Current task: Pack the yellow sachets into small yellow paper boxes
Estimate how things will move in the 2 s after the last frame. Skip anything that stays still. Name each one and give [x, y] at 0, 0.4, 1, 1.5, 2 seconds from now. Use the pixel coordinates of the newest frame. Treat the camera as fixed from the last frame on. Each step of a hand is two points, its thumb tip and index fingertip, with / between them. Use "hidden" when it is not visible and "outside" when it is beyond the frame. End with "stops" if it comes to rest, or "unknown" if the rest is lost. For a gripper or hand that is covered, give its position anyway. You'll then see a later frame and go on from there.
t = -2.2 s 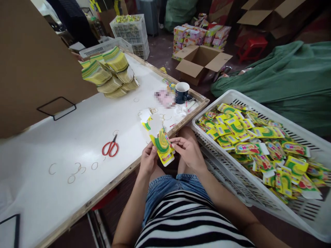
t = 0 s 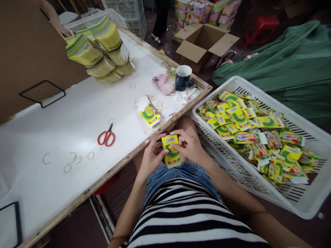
small yellow paper box: [171, 150] [172, 149] [227, 126] hidden hidden
small yellow paper box: [148, 112] [148, 112] [145, 113] [146, 112] [166, 127]
left hand: [170, 150]/[165, 136] [170, 150]/[167, 135] [151, 123]/[138, 115] [148, 122]/[144, 122] [159, 140]/[156, 144]
right hand: [171, 146]/[170, 136] [174, 143]/[172, 135] [217, 123]/[220, 117] [179, 133]/[176, 132] [167, 138]/[164, 124]

